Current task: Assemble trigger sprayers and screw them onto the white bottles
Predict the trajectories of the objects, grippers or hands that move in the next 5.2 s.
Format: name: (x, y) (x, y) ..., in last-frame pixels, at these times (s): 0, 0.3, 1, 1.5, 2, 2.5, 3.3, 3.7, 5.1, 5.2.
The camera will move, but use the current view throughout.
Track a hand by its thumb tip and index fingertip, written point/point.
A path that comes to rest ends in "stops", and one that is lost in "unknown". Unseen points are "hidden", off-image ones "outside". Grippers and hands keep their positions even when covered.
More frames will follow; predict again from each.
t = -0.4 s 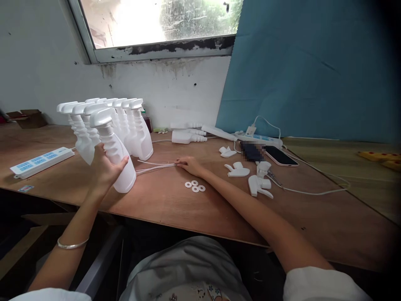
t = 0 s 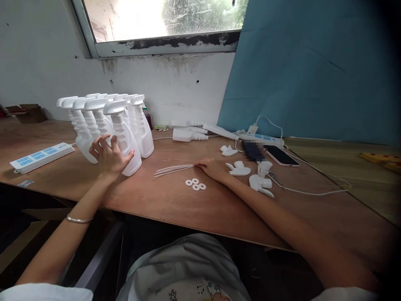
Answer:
white trigger sprayer head: (239, 170) (239, 170) (224, 164) (214, 160) (205, 171) (203, 170) (204, 172) (203, 174) (207, 176) (207, 175)
white ring washer: (189, 182) (189, 182) (189, 182) (190, 177) (197, 169) (199, 170) hidden hidden hidden hidden
left hand: (135, 152)/(122, 138) (133, 147)/(120, 132) (181, 172)/(181, 169) (192, 183)/(191, 178) (201, 170)/(195, 164) (201, 176)/(197, 169) (201, 174)/(198, 173) (201, 176)/(199, 175) (202, 179)/(203, 172) (202, 178)/(202, 170)
right hand: (198, 164)/(193, 165) (205, 167)/(201, 168) (224, 162)/(231, 157) (211, 164)/(214, 149) (198, 174)/(200, 160) (202, 173)/(201, 168) (203, 175)/(202, 174) (203, 178)/(202, 174) (206, 169)/(203, 169) (206, 169)/(204, 169)

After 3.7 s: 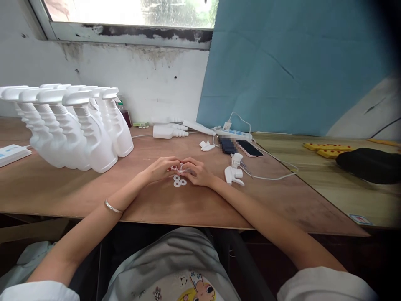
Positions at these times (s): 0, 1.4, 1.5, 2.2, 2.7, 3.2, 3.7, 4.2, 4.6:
thin white dip tube: hidden hidden hidden (209, 127) (198, 125) (197, 124) (194, 125) (188, 126) (181, 129)
right hand: (183, 174)/(182, 170) (186, 165)/(184, 165) (187, 164)/(185, 165) (189, 152)/(192, 153) (183, 158)/(187, 158) (183, 158)/(184, 158) (183, 159)/(183, 158) (181, 160)/(181, 163) (181, 161)/(181, 164)

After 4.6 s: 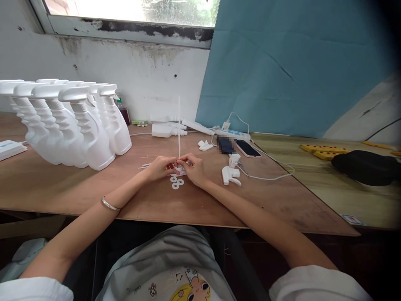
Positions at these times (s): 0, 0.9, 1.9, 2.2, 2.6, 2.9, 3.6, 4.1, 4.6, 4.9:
white plastic bottle: (167, 130) (167, 130) (160, 133) (158, 131) (157, 130) (158, 131) (170, 135) stops
white trigger sprayer head: (179, 169) (185, 154) (221, 144) (234, 136) (246, 141) (244, 143) (212, 142) (211, 147) (206, 150) (205, 150)
thin white dip tube: (179, 128) (185, 136) (194, 116) (197, 121) (211, 126) (210, 129) hidden hidden hidden hidden
left hand: (180, 174)/(174, 170) (163, 135)/(162, 138) (142, 138)/(141, 139) (140, 138)/(139, 138) (140, 137)/(139, 138) (140, 138)/(140, 138) (143, 136)/(143, 138) (145, 136)/(143, 137) (144, 134)/(139, 138) (147, 137)/(143, 136)
right hand: (178, 160)/(178, 163) (184, 158)/(184, 149) (219, 139)/(221, 137) (234, 130)/(233, 129) (247, 133)/(243, 134) (243, 135)/(241, 136) (201, 146)/(204, 138) (202, 145)/(204, 142) (200, 145)/(199, 149) (201, 145)/(199, 149)

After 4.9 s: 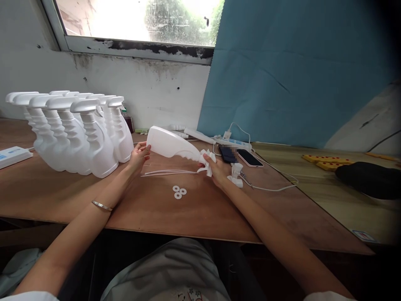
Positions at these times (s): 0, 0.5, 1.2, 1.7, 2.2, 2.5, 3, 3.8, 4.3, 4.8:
white plastic bottle: (172, 145) (168, 155) (172, 149) (167, 153) (172, 154) (170, 156) (172, 159) (174, 157) (182, 159) (182, 163)
white trigger sprayer head: (208, 160) (206, 159) (208, 158) (204, 161) (208, 160) (207, 160) (208, 159) (211, 153) (220, 155) (220, 156)
left hand: (151, 146)/(147, 145) (147, 142)/(148, 144) (146, 143)/(145, 144) (151, 147)/(149, 146) (156, 158)/(151, 143) (150, 146)/(148, 146) (155, 164)/(157, 150) (157, 153)/(156, 149) (167, 168)/(168, 157) (164, 172)/(173, 157)
right hand: (204, 155)/(202, 158) (200, 159)/(200, 161) (202, 157)/(202, 157) (197, 164)/(198, 158) (202, 156)/(201, 160) (200, 158)/(201, 162) (203, 157)/(204, 161) (218, 147)/(208, 153) (212, 150)/(209, 151) (205, 155)/(204, 152)

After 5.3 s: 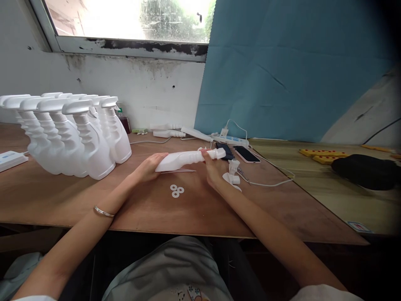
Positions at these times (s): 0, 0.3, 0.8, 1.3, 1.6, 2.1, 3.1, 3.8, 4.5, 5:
white plastic bottle: (179, 160) (179, 160) (177, 157) (142, 143) (139, 141) (137, 140) (129, 136) (129, 140) stops
white trigger sprayer head: (217, 154) (216, 153) (210, 152) (146, 107) (146, 111) (142, 109) (124, 105) stops
white trigger sprayer head: (232, 180) (232, 180) (232, 180) (232, 180) (232, 180) (232, 180) (232, 180) (232, 180) (200, 176) (183, 174)
white ring washer: (174, 187) (174, 187) (174, 187) (174, 187) (174, 187) (174, 187) (174, 187) (171, 187) (162, 168) (168, 172)
white ring washer: (175, 194) (175, 194) (175, 194) (175, 194) (175, 194) (175, 194) (175, 194) (171, 193) (165, 178) (165, 178)
left hand: (163, 170)/(170, 155) (163, 170)/(170, 156) (162, 166)/(163, 153) (145, 154)/(138, 151) (140, 155)/(131, 146) (138, 154)/(126, 144) (143, 148)/(136, 141) (173, 190)/(172, 185) (165, 170)/(165, 169) (170, 174)/(171, 170)
right hand: (203, 150)/(204, 150) (203, 151)/(204, 150) (197, 154)/(201, 145) (186, 169)/(185, 166) (188, 170)/(185, 171) (190, 169)/(186, 171) (193, 169)/(191, 169) (201, 174)/(197, 168) (198, 174)/(187, 163) (189, 174)/(190, 173)

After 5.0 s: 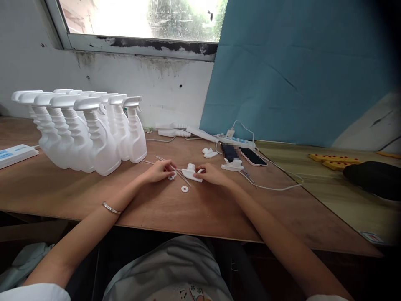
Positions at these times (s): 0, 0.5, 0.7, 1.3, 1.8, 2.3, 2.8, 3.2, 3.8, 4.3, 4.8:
white trigger sprayer head: (191, 173) (179, 172) (180, 172) (180, 175) (180, 175) (180, 175) (180, 175) (181, 174) (181, 174) (181, 171) (183, 170)
white ring washer: (174, 171) (170, 159) (171, 159) (177, 170) hidden hidden hidden hidden hidden hidden hidden
bunch of thin white dip tubes: (174, 170) (166, 165) stops
left hand: (176, 174)/(176, 169) (172, 158)/(169, 155) (172, 157)/(169, 157) (180, 174)/(179, 170) (181, 181)/(175, 174) (181, 180)/(175, 176) (180, 180)/(176, 174) (180, 179)/(178, 173) (180, 177)/(181, 172) (181, 176)/(178, 171) (159, 164)/(161, 164)
right hand: (194, 174)/(195, 173) (183, 176)/(183, 173) (184, 178)/(185, 173) (182, 180)/(182, 174) (181, 180)/(180, 175) (181, 178)/(179, 174) (181, 178)/(179, 174) (180, 179)/(179, 169) (180, 178)/(180, 170) (181, 177)/(180, 167) (186, 173)/(184, 165)

